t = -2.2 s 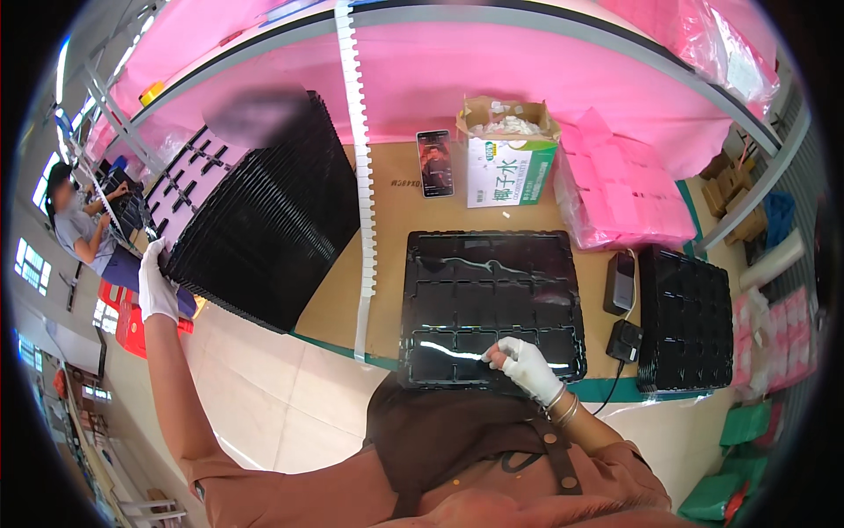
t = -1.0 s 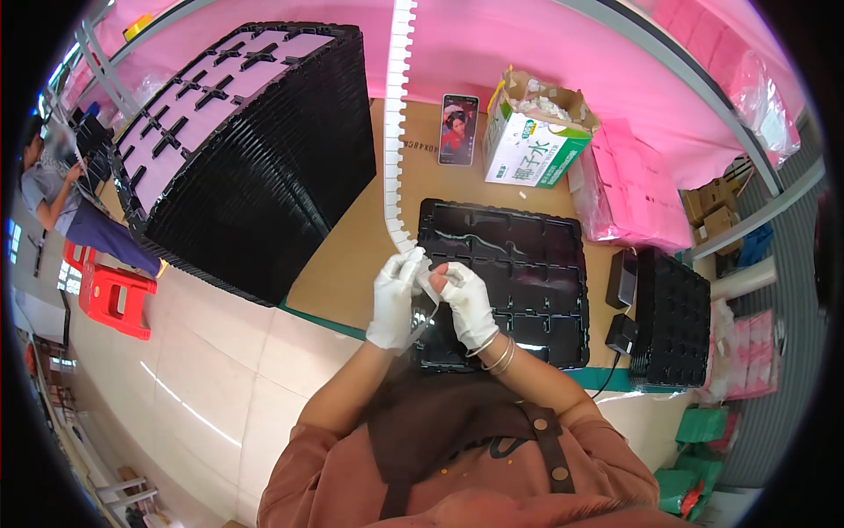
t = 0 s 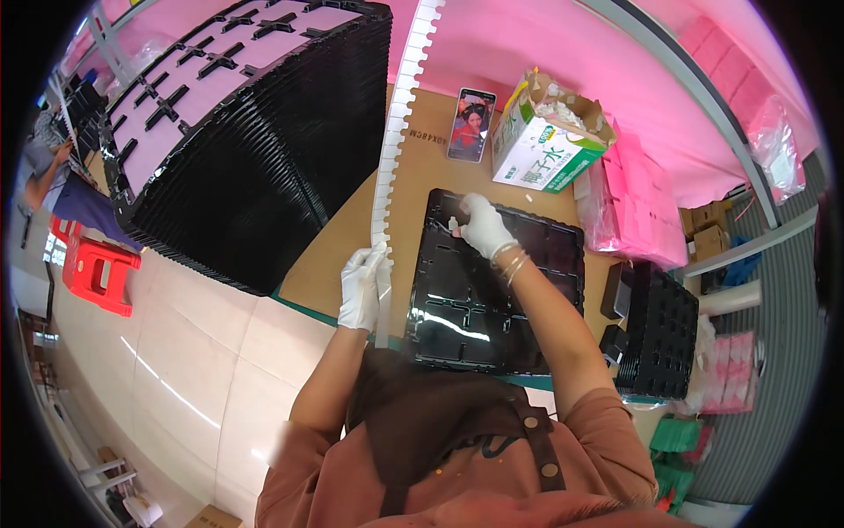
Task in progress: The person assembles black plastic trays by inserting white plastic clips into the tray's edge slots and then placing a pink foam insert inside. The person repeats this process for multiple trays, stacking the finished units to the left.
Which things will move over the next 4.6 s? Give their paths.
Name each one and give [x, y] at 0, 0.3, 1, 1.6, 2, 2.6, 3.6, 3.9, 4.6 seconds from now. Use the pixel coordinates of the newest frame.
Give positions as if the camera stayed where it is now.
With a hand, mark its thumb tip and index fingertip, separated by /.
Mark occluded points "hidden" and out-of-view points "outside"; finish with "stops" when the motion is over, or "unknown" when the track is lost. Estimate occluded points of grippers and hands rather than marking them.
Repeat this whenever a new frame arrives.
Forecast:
long strip of white adhesive tabs: [390, 152] [402, 142] [399, 180] [413, 164] [448, 143] [423, 148] [463, 141] [422, 156] [418, 162]
small white adhesive tab: hidden hidden hidden hidden hidden hidden hidden [570, 336] [556, 349]
left hand: [382, 247]/[387, 252] [408, 250]/[413, 259] [388, 248]/[394, 254] [414, 258]/[418, 267] [433, 242]/[439, 250] [408, 244]/[414, 250] [475, 241]/[473, 248] [413, 252]/[411, 252] [415, 277]/[412, 272]
right hand: [457, 221]/[467, 207] [423, 267]/[426, 263] [433, 329]/[440, 323] [429, 284]/[436, 272] [453, 287]/[462, 284] [566, 250]/[568, 243] [493, 285]/[501, 285] [576, 332]/[576, 329] [564, 348]/[566, 336]

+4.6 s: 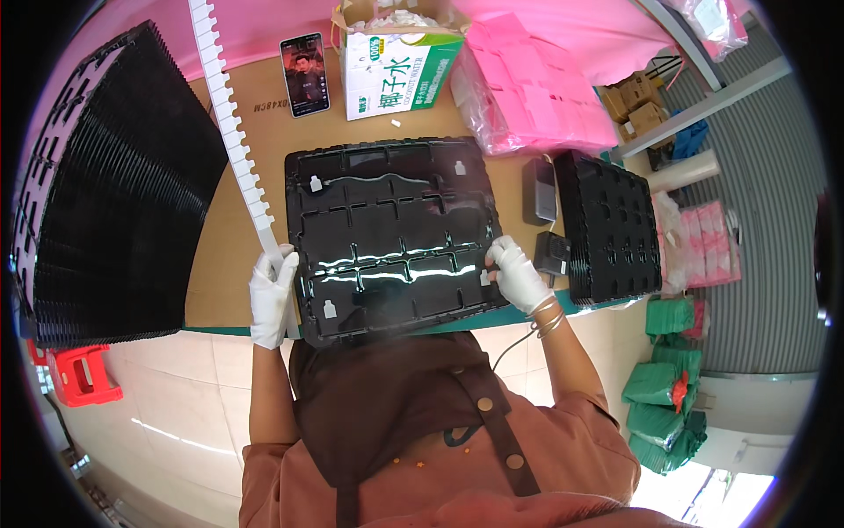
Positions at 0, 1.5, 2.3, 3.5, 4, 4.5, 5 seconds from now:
right hand: [496, 274]/[491, 261] [488, 280]/[492, 274] [495, 282]/[495, 279] [494, 278]/[492, 270] [493, 283]/[491, 273] [498, 290]/[491, 287] [494, 283]/[490, 279]

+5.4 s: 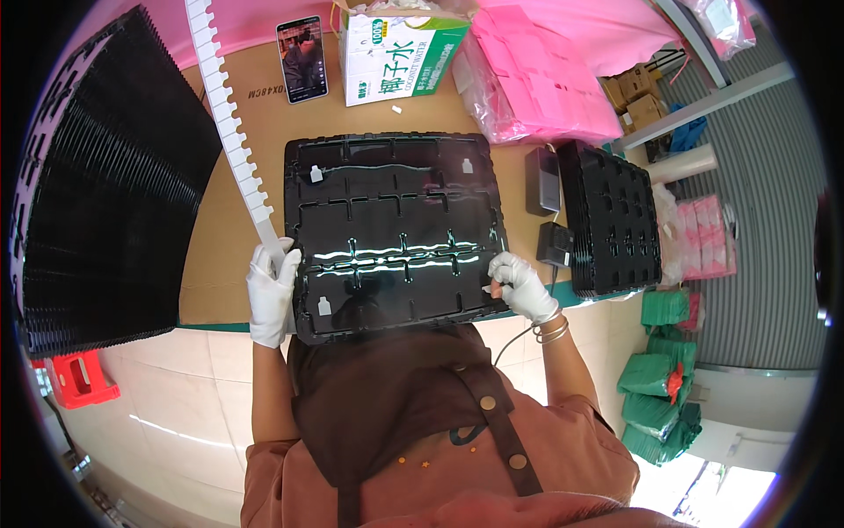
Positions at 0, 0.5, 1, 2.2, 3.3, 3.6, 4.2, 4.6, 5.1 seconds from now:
long strip of white adhesive tabs: [233, 143] [233, 146] [235, 145] [226, 111] [229, 107] [239, 103] [250, 105] stops
small white adhesive tab: [488, 288] [486, 287] [495, 270] hidden hidden hidden hidden hidden hidden
right hand: [503, 286]/[498, 283] [496, 283]/[495, 280] [499, 264]/[500, 258] [471, 165]/[472, 161] [473, 42]/[474, 42] [406, 41]/[385, 32] [331, 170]/[331, 164] [343, 173]/[334, 175] [335, 164]/[331, 164]

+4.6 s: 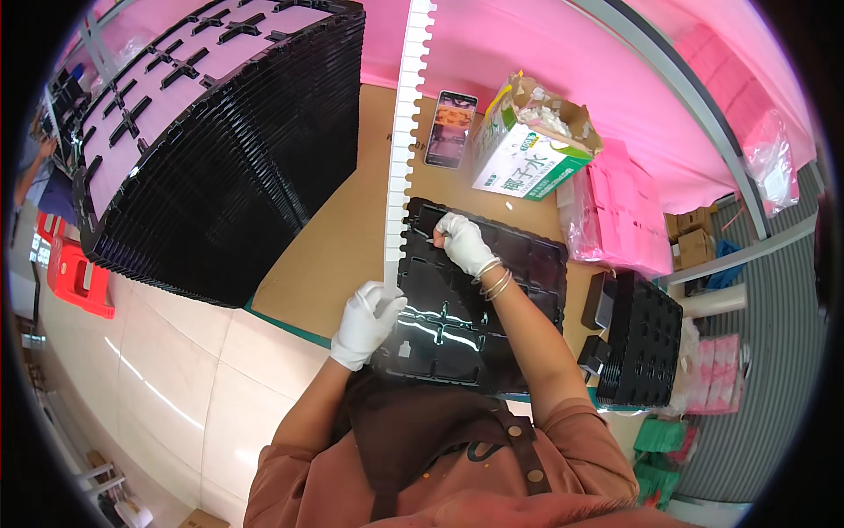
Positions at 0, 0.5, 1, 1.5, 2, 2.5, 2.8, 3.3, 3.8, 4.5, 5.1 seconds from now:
long strip of white adhesive tabs: [401, 152] [403, 152] [404, 153] [408, 150] [409, 151] [408, 152] [410, 149] [404, 152] [405, 133] [403, 172] [405, 180]
small white adhesive tab: [437, 242] [432, 237] [431, 235] [434, 235] [434, 236] [431, 237] [453, 239] hidden hidden hidden hidden
right hand: [445, 241]/[438, 239] [443, 230]/[441, 229] [438, 229]/[440, 228] [443, 227]/[445, 226] [447, 227]/[445, 226] [444, 233]/[442, 232] [460, 227]/[454, 225] [557, 174]/[550, 164] [538, 164]/[538, 161] [424, 341]/[412, 340] [419, 346]/[419, 346]

